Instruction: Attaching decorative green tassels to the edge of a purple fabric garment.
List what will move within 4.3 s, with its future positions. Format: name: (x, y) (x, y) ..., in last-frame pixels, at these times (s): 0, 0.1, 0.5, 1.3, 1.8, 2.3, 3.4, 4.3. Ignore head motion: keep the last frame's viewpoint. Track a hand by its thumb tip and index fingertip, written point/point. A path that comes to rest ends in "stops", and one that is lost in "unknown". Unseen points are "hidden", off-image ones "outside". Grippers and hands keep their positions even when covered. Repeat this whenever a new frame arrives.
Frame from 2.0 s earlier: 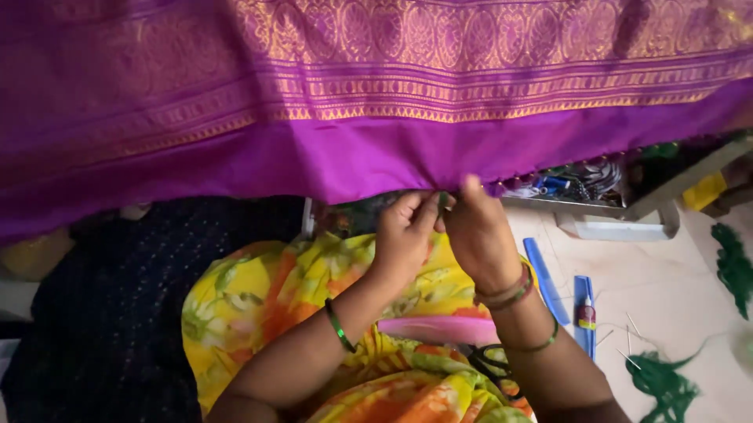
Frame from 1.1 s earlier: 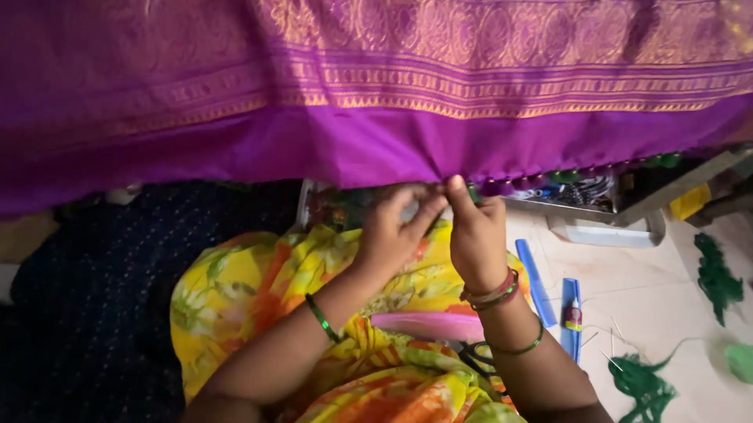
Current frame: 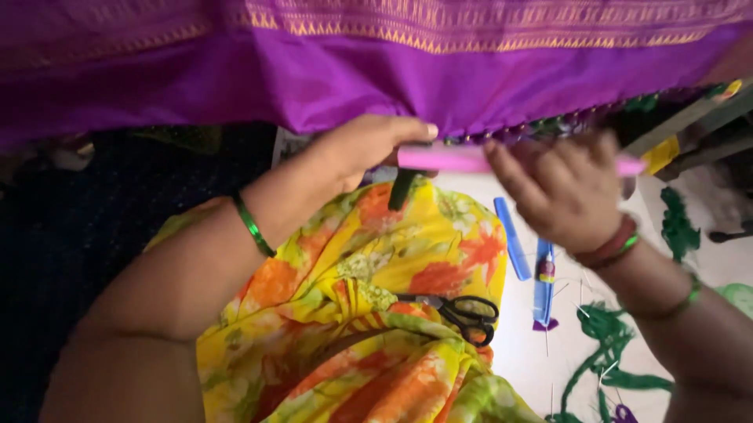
pink comb: (506, 161) (498, 183) (495, 194) (455, 230) (391, 249) stops
dark green thread tassel: (404, 184) (410, 166) (414, 168) (400, 182) (414, 150) (415, 172) (404, 155) (423, 153)
thin gold thread: hidden hidden hidden hidden hidden hidden (391, 183) (430, 182)
left hand: (430, 129)/(439, 146) (426, 128)/(436, 145) (426, 127)/(434, 148) (421, 126)/(434, 145) (410, 167)/(419, 166) (422, 145)/(426, 158) (417, 132)/(423, 135) (421, 134)/(432, 142)
right hand: (515, 172)/(490, 151) (503, 186)/(482, 167) (493, 187)/(471, 175) (448, 244)/(438, 232) (429, 132)/(409, 137) (429, 162)/(417, 162) (701, 39)/(695, 39) (454, 210)/(454, 202)

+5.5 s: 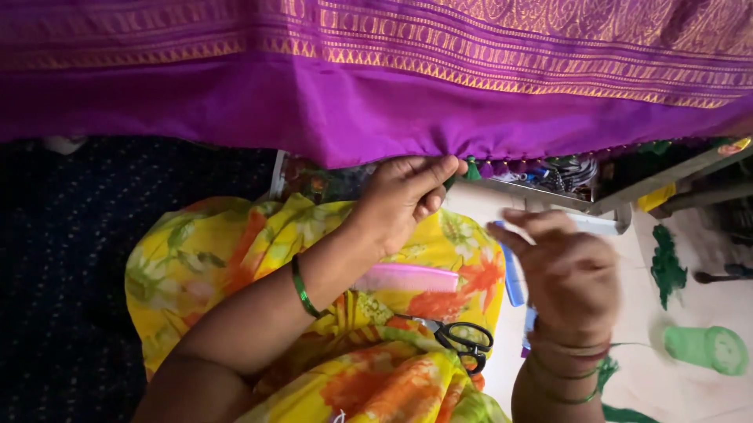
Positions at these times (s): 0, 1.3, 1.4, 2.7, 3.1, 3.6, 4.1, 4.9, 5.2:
dark green thread tassel: (449, 182) (436, 176) (436, 174) (421, 215) (421, 204) (422, 187) hidden hidden hidden
left hand: (448, 163)/(460, 171) (437, 154)/(450, 164) (438, 154)/(450, 163) (464, 190)/(461, 191) (430, 168)/(436, 154) (442, 184)/(440, 172) (433, 192)/(432, 184) stops
right hand: (555, 265)/(547, 258) (467, 263)/(470, 225) (468, 262)/(469, 229) (490, 166)/(482, 154) (421, 159)/(406, 144) (447, 152)/(430, 129) (476, 215)/(466, 203) (452, 172)/(449, 158) (472, 215)/(460, 204)

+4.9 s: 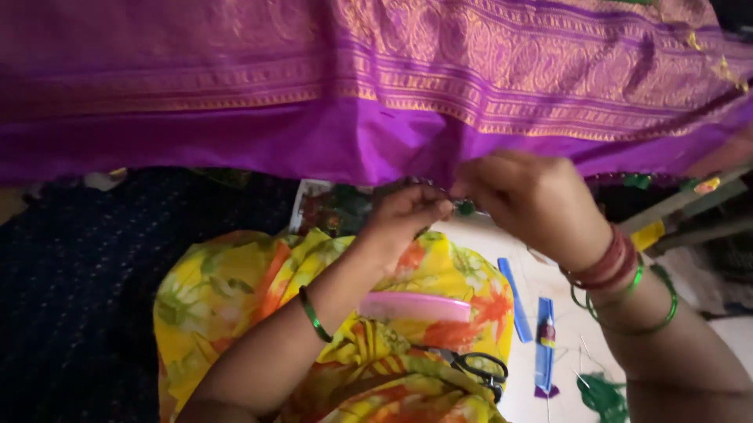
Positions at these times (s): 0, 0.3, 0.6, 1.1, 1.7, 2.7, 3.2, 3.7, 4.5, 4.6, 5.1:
dark green thread tassel: hidden hidden hidden hidden (434, 214) (429, 217) (442, 198) (428, 216) hidden hidden hidden
thin gold thread: hidden hidden hidden hidden hidden hidden hidden (461, 209) (450, 197) (448, 196) (441, 189)
left hand: (445, 209)/(446, 206) (443, 211)/(444, 202) (434, 199)/(426, 193) (451, 202)/(452, 200) (433, 193)/(428, 195) (432, 183)/(441, 189) (441, 206)/(436, 201) (451, 211)/(452, 205) (446, 212)/(445, 207) (444, 213)/(445, 210) (455, 223)/(454, 212)
right hand: (467, 190)/(465, 179) (484, 229)/(474, 219) (441, 190)/(426, 178) (474, 188)/(480, 184) (462, 196)/(459, 198) (460, 200)/(460, 200) (456, 201)/(460, 200) (478, 213)/(470, 205) (462, 207)/(461, 195) (466, 213)/(465, 200) (467, 197)/(470, 196)

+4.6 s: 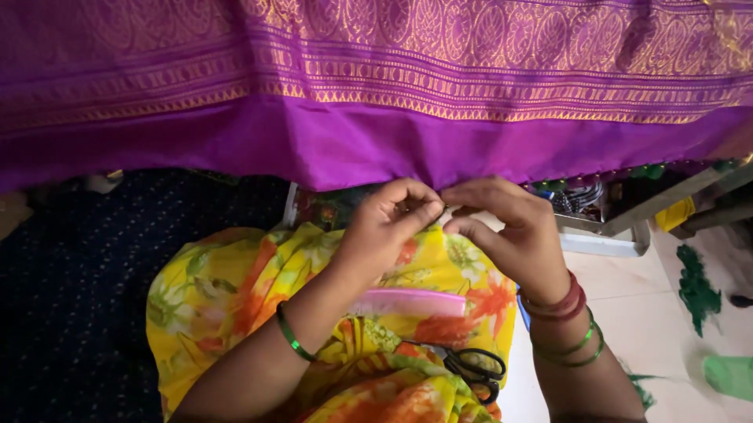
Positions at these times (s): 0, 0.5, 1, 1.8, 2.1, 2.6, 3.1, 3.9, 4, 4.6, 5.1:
dark green thread tassel: hidden hidden (427, 208) (414, 225) (405, 211) (420, 221) (421, 229) (422, 245) (424, 244) (434, 240) (426, 205)
thin gold thread: (437, 193) (430, 185) (432, 187) (436, 190) hidden hidden hidden hidden hidden (452, 212) (429, 202)
left hand: (435, 210)/(436, 208) (446, 221)/(445, 210) (417, 193)/(433, 171) (422, 188)/(420, 193) (435, 208)/(437, 202) (426, 199)/(424, 199) (436, 209)/(431, 203) (444, 217)/(440, 210) (446, 218)/(444, 210) (430, 191)/(429, 194) (424, 221)/(422, 216)
right hand: (454, 213)/(453, 198) (458, 194)/(461, 192) (456, 194)/(460, 186) (463, 198)/(454, 186) (458, 215)/(454, 204) (442, 197)/(440, 185) (459, 206)/(454, 194) (492, 204)/(497, 192) (476, 220)/(480, 202) (477, 213)/(489, 213) (433, 257)/(429, 254)

